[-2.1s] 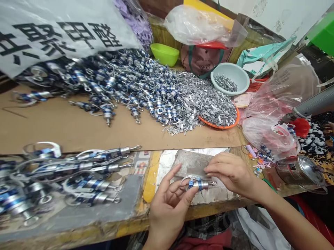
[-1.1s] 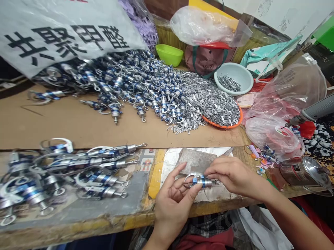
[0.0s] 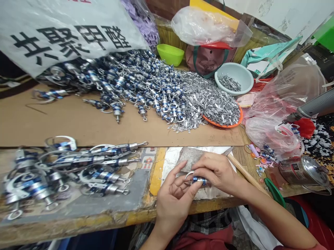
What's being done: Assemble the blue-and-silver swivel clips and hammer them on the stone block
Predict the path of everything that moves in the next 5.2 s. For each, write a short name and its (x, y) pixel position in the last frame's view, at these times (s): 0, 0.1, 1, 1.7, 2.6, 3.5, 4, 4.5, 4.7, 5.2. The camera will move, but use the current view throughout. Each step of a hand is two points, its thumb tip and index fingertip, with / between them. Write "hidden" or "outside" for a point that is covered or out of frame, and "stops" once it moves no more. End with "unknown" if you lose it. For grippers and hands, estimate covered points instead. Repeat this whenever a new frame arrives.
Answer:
wooden-handled hammer: (245, 174) (245, 174) (228, 181) (236, 158) (249, 173) stops
blue-and-silver swivel clip: (200, 180) (202, 179) (202, 180) (199, 199) (142, 178) (186, 191) (194, 191) (191, 184) (198, 180) (198, 180)
left hand: (201, 181)/(186, 162) (201, 181)/(186, 162) (201, 180)/(184, 160) (190, 200)/(190, 199) (130, 178)/(131, 175) (188, 190)/(194, 181) (188, 189)/(191, 189) (195, 188)/(185, 166) (199, 184)/(189, 167) (201, 183)/(187, 173)
right hand: (196, 170)/(194, 171) (213, 162)/(207, 163) (237, 188)/(218, 175) (234, 158)/(231, 150) (200, 129)/(195, 132) (200, 190)/(189, 192) (210, 200)/(195, 197) (203, 186)/(196, 182) (208, 139)/(203, 138) (202, 129)/(197, 131)

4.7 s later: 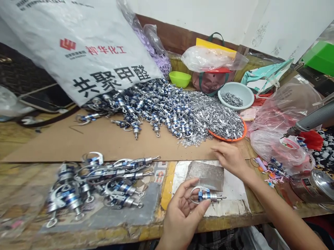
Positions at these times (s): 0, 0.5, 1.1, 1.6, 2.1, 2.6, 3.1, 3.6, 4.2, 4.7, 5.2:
blue-and-silver swivel clip: (207, 195) (206, 195) (206, 195) (206, 194) (207, 194) (207, 194) (206, 193) (207, 192) (208, 192) (200, 197) (207, 193)
right hand: (214, 153)/(210, 152) (208, 143)/(203, 145) (209, 142)/(201, 140) (207, 142)/(202, 142) (209, 141)/(204, 142) (215, 145)/(208, 144) (185, 107)/(170, 86) (173, 111)/(155, 82) (185, 161)/(173, 163) (187, 176)/(176, 177) (185, 112)/(174, 83)

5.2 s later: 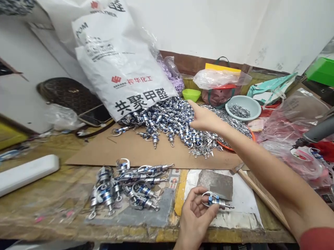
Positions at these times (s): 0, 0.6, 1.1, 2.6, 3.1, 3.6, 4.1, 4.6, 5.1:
wooden-handled hammer: (257, 191) (257, 191) (257, 191) (257, 191) (257, 191) (256, 189) (253, 205) (254, 187) (233, 123)
blue-and-silver swivel clip: (216, 201) (217, 201) (216, 201) (211, 200) (211, 200) (216, 201) (215, 201) (184, 166) (178, 153)
left hand: (218, 203)/(206, 192) (218, 202)/(206, 192) (218, 203)/(205, 191) (216, 206)/(204, 191) (217, 207)/(204, 191) (217, 204)/(205, 190) (216, 204)/(202, 186) (184, 168)/(173, 156) (179, 152)/(167, 149)
right hand: (196, 125)/(188, 102) (188, 113)/(183, 92) (190, 117)/(184, 97) (215, 195)/(213, 199) (214, 193)/(208, 192) (254, 193)/(250, 184) (259, 213)/(239, 194) (254, 195)/(247, 174) (236, 139)/(231, 133)

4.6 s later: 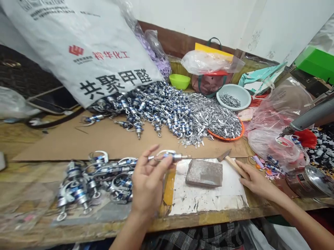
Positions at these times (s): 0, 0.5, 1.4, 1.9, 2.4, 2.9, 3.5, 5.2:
wooden-handled hammer: (242, 172) (225, 109) (168, 74) (175, 76) (173, 98) (220, 146) (237, 177) (229, 176)
blue-and-silver swivel clip: (172, 156) (166, 143) (168, 144) (167, 144) (167, 144) (168, 144) (172, 148) hidden
left hand: (172, 158)/(159, 146) (167, 142)/(153, 139) (168, 143)/(158, 140) (169, 142)/(156, 140) (168, 142)/(155, 140) (168, 143)/(156, 139) (171, 145)/(161, 139) unknown
right hand: (241, 179)/(236, 161) (228, 126)/(223, 121) (163, 73)/(166, 76) (170, 78)/(172, 81) (168, 100)/(166, 99) (210, 149)/(208, 132) (227, 169)/(223, 161) (208, 210)/(199, 211)

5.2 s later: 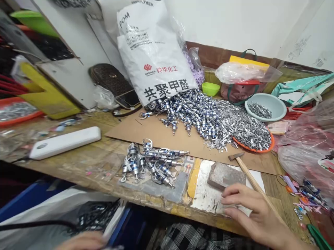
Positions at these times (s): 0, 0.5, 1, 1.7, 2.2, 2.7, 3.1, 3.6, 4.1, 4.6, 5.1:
blue-and-silver swivel clip: hidden hidden hidden (205, 134) (224, 181) (217, 182) (217, 177) (216, 149) (220, 178) (226, 190) (227, 197)

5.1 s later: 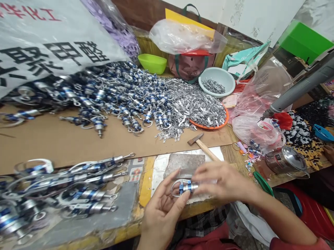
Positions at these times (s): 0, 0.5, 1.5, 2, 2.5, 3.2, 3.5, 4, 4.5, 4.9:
wooden-handled hammer: (215, 159) (215, 159) (215, 159) (215, 159) (215, 159) (216, 176) (221, 180) (228, 162) (242, 178) (242, 178)
blue-and-silver swivel clip: (186, 187) (189, 185) (190, 184) (186, 184) (189, 183) (189, 183) (190, 182) (194, 190) (187, 183) (180, 185)
left hand: (188, 189)/(177, 170) (189, 185)/(173, 167) (191, 184)/(172, 165) (189, 184)/(173, 163) (190, 184)/(175, 162) (189, 183)/(173, 160) (190, 183)/(173, 160) (190, 191)/(189, 190) (180, 183)/(182, 177) (184, 185)/(173, 161)
right hand: (198, 178)/(193, 176) (220, 122)/(216, 116) (212, 172)/(199, 172) (185, 177)/(185, 180) (194, 168)/(192, 172) (237, 187)/(221, 177) (237, 188)/(219, 180) (225, 157)/(221, 151) (179, 137)/(177, 140) (185, 185)/(183, 187)

